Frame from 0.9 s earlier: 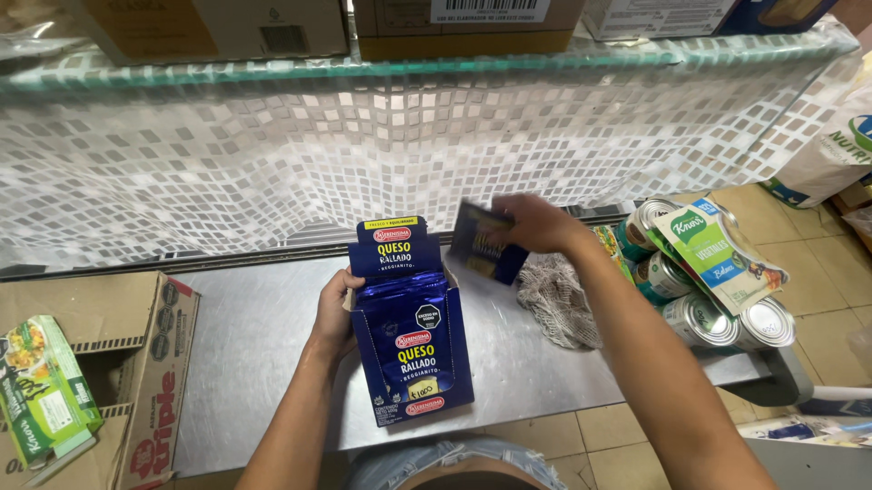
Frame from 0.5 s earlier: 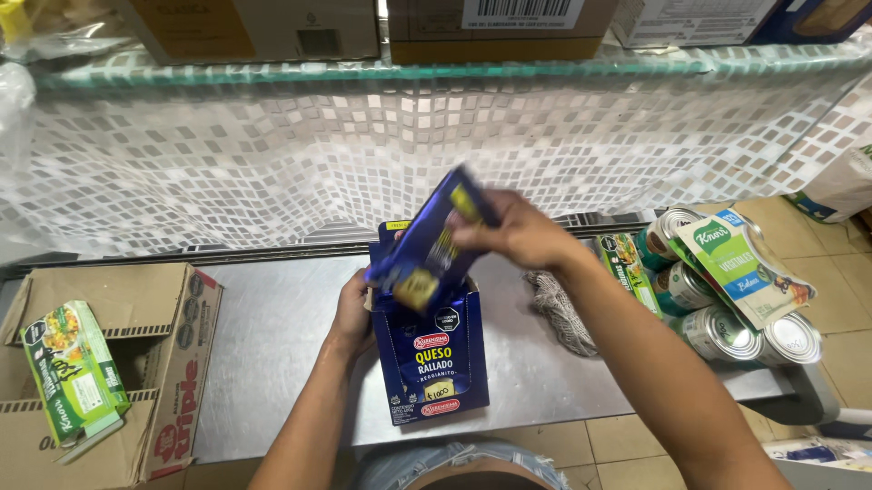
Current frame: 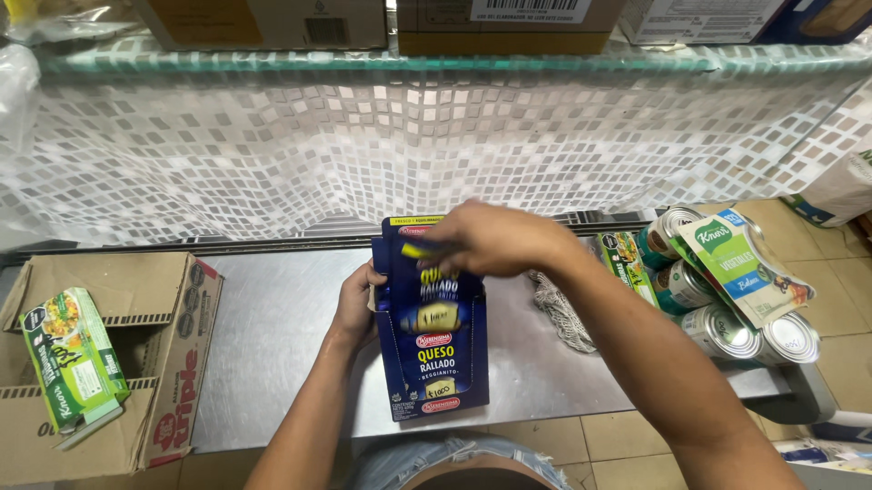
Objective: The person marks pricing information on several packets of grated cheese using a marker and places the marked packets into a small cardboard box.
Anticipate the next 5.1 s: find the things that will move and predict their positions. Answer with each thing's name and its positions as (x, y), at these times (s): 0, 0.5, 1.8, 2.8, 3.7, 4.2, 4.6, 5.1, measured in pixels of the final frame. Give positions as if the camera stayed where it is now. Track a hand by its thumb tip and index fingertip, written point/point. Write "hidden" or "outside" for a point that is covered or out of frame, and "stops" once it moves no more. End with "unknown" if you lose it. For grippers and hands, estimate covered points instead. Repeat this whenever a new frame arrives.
blue grated cheese packet: (436, 283) (425, 339) (426, 337) (426, 337) hidden hidden hidden hidden
blue grated cheese packet: hidden hidden (590, 254) (425, 296) (433, 345) stops
blue grated cheese packet: hidden hidden (551, 279) (483, 290) (502, 284) (526, 360) (523, 375) (739, 187)
right hand: (443, 285)/(428, 275) (429, 330)/(400, 274) (537, 195)/(533, 185) (438, 251)/(435, 247) (470, 209)/(486, 222) (542, 343)/(523, 280) (508, 379)/(508, 325) (701, 239)/(709, 210)

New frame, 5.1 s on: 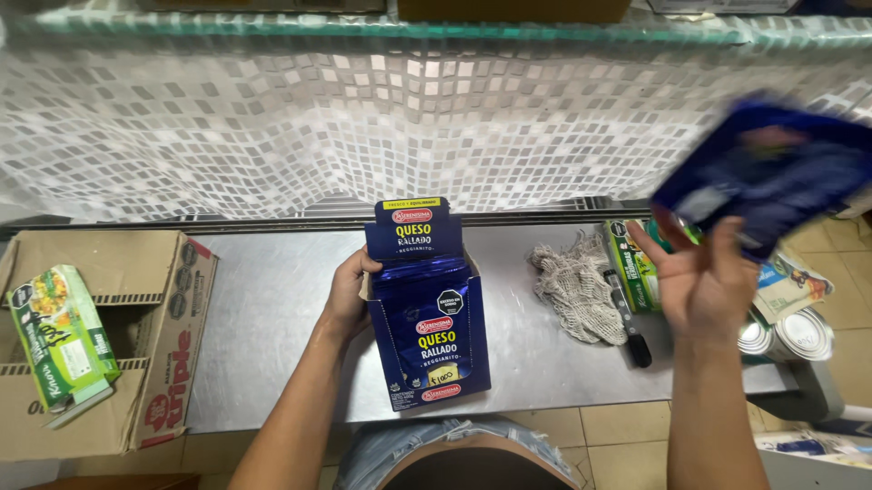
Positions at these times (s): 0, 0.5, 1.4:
blue grated cheese packet: (767, 173) (584, 231) (476, 181)
right hand: (720, 229)/(730, 198) (620, 254)/(638, 199) (495, 223)/(503, 196)

